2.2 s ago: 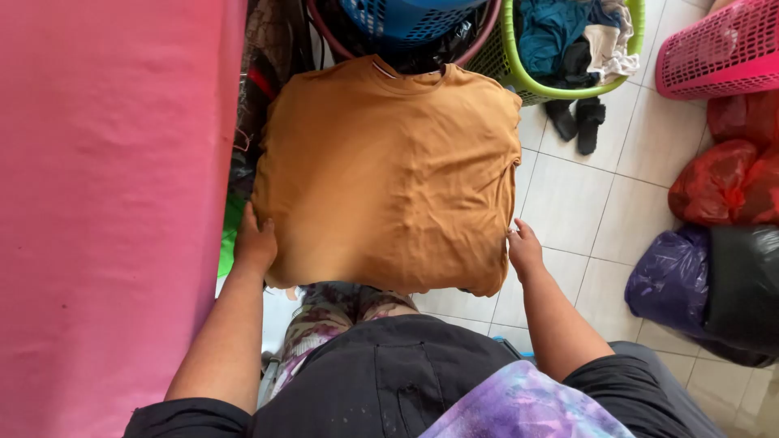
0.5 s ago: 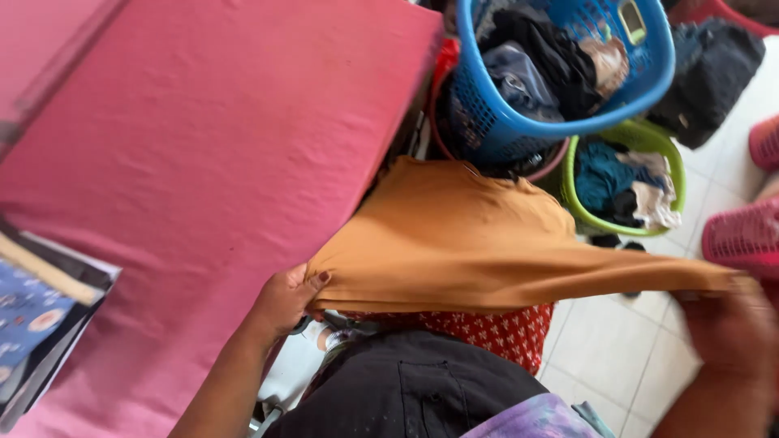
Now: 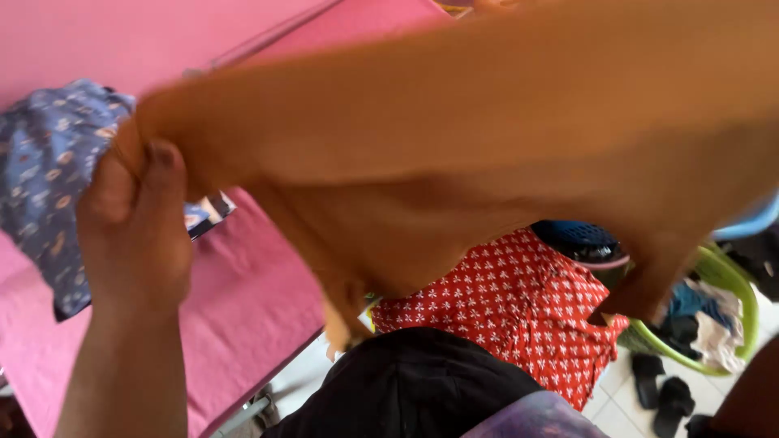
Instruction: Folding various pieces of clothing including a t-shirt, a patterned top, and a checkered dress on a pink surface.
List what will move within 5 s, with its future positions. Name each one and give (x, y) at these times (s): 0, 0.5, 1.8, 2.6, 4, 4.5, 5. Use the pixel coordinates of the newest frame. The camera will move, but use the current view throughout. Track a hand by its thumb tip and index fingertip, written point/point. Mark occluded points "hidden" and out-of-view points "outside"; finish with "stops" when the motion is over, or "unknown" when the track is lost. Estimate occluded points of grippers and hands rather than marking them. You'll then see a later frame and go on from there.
mustard yellow t-shirt: (450, 140) hidden (366, 234) (363, 238) hidden (346, 34) (329, 46)

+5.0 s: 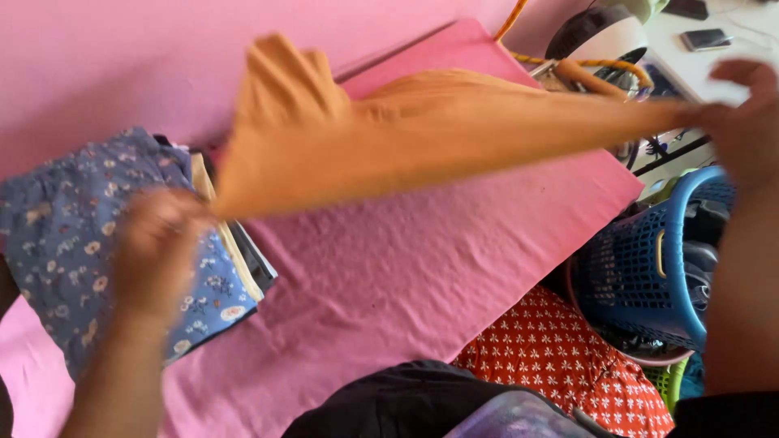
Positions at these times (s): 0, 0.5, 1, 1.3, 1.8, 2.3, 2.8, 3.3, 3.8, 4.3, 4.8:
mustard yellow t-shirt: (408, 136) (425, 202) (431, 205) (423, 200) (428, 203) (428, 203) (433, 206) (434, 198) (425, 197) stops
left hand: (202, 216)/(202, 227) (309, 325)/(295, 330) (374, 299)/(370, 274) (386, 308)/(383, 264) (382, 308)/(367, 260) (383, 310)/(366, 261) (337, 248)/(335, 229) (316, 210)/(308, 206) (326, 291)/(325, 290) (320, 258)/(327, 241) (309, 247)/(308, 231)
right hand: (676, 115)/(716, 75) (596, 226)/(587, 212) (469, 259)/(470, 228) (429, 273)/(430, 239) (533, 215)/(553, 192) (487, 234)/(496, 204) (466, 198)/(468, 188) (383, 195)/(377, 189) (408, 251)/(401, 242) (390, 235)/(383, 227) (402, 221)/(402, 211)

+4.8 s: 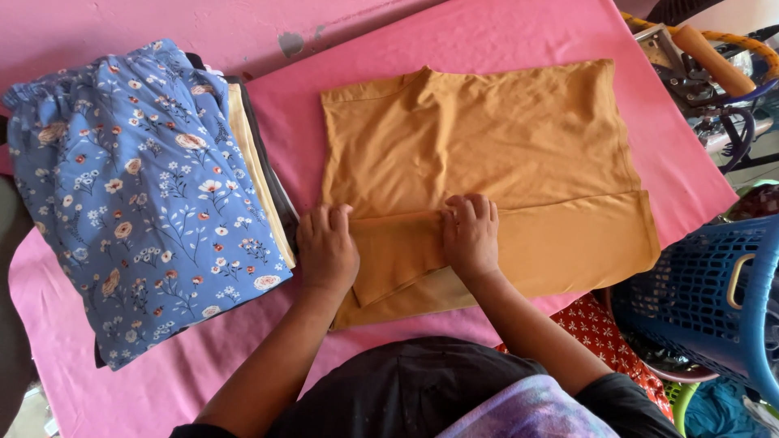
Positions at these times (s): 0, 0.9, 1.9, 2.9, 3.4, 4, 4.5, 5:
mustard yellow t-shirt: (484, 186) (487, 190) (465, 181) (487, 202) (500, 240) (500, 249) (515, 234) (509, 246)
left hand: (343, 225)/(345, 207) (409, 287)/(395, 224) (339, 119)/(324, 115) (325, 168)/(320, 166) (338, 258)/(332, 250) (350, 229)/(331, 232) (347, 229)/(335, 222) (342, 275)/(331, 252)
right hand: (449, 213)/(452, 201) (421, 293)/(411, 257) (565, 107)/(568, 82) (687, 140)/(685, 148) (664, 245)/(660, 254) (536, 213)/(530, 200) (441, 214)/(448, 197) (450, 272)/(454, 252)

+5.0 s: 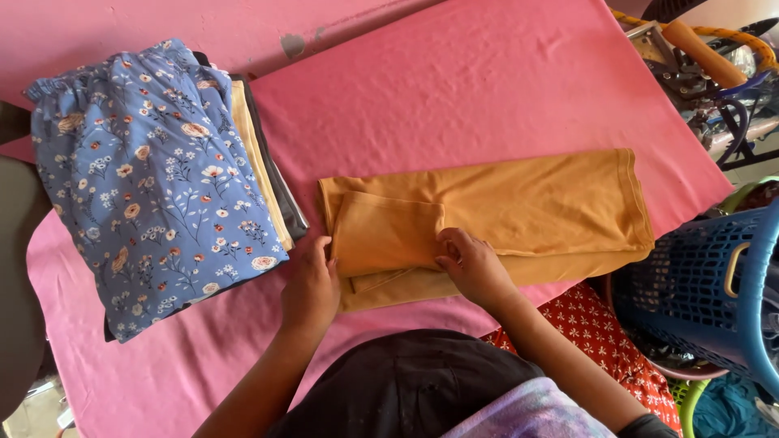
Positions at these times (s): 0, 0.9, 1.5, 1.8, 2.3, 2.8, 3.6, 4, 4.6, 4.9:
mustard yellow t-shirt: (484, 221) (497, 210) (542, 200) (508, 203) (498, 199) (498, 199) (497, 227) (494, 236) (508, 252) (464, 244)
left hand: (336, 262)/(325, 240) (329, 191)/(319, 172) (428, 225)/(431, 189) (426, 230)/(426, 190) (427, 227)/(422, 188) (428, 227)/(422, 187) (424, 252)/(399, 190) (457, 270)/(444, 209) (450, 266)/(439, 220) (343, 207)/(392, 212)
right hand: (439, 259)/(442, 239) (480, 238)/(478, 225) (455, 217)/(464, 186) (488, 199)/(498, 168) (598, 181)/(616, 162) (462, 220)/(464, 185) (633, 231)/(669, 224) (637, 242)/(657, 247) (627, 212)/(622, 198) (391, 272)/(391, 245)

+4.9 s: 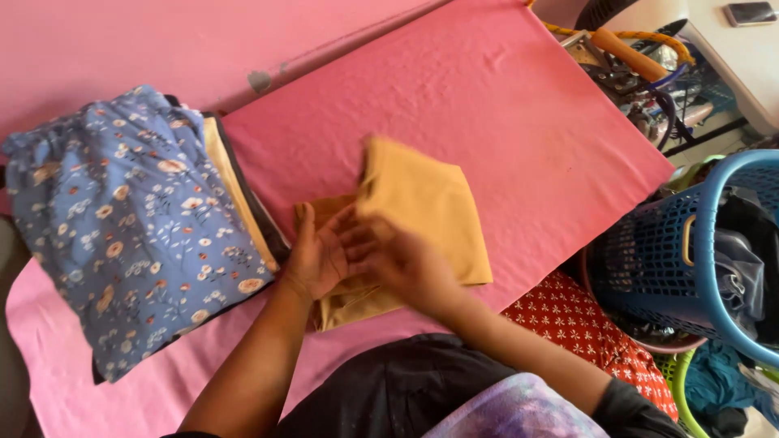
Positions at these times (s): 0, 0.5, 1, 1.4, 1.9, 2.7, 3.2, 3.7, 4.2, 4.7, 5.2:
mustard yellow t-shirt: (420, 219) (373, 246) (391, 249) (390, 246) (386, 248) (393, 248) (393, 248) (397, 240) (438, 221) (458, 233) (429, 257)
left hand: (312, 209)/(361, 210) (336, 260)/(330, 223) (338, 248)/(292, 214) (311, 246)/(292, 214) (390, 246)/(381, 209) (379, 249)/(362, 215) (402, 297)/(380, 241) (359, 314)/(336, 272) (319, 334)/(294, 297) (315, 333)/(291, 298) (393, 293)/(387, 253)
right hand: (363, 261)/(361, 237) (405, 278)/(399, 242) (448, 189)/(445, 177) (440, 167)/(433, 163) (388, 233)/(386, 203) (418, 225)/(429, 187) (417, 270)/(423, 228) (467, 227)/(476, 223) (496, 179)/(500, 178) (402, 267)/(405, 258) (407, 253)/(402, 244)

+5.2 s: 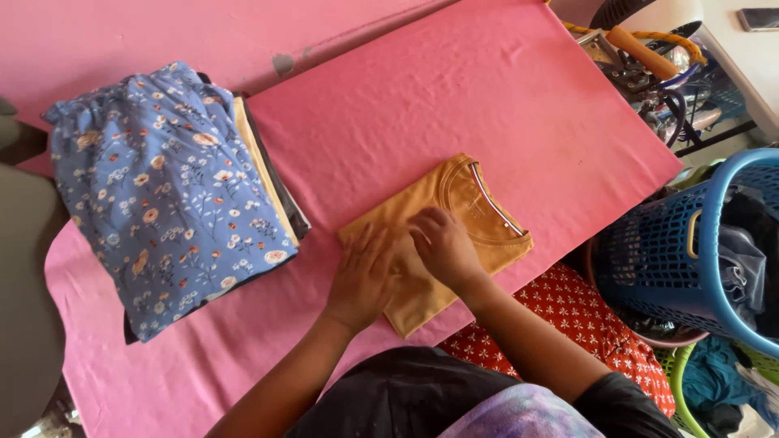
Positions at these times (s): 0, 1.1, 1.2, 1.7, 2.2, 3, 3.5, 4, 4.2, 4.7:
mustard yellow t-shirt: (432, 243) (428, 239) (430, 239) (430, 239) (436, 244) (448, 292) (117, 174) (134, 211) (133, 215) (136, 191)
left hand: (396, 277)/(391, 238) (419, 283)/(398, 211) (414, 281)/(396, 214) (408, 276)/(393, 213) (366, 219)/(357, 209) (383, 295)/(398, 291) (43, 278)/(15, 178) (125, 295)/(117, 262) (129, 293)/(117, 258) (169, 250)/(107, 212)
right hand: (411, 238)/(406, 229) (407, 215)/(426, 180) (398, 249)/(411, 210) (463, 251)/(477, 213) (466, 302)/(465, 296) (500, 285)/(485, 292) (240, 129)/(230, 93) (249, 218)/(248, 177) (248, 227)/(245, 182) (402, 293)/(401, 271)

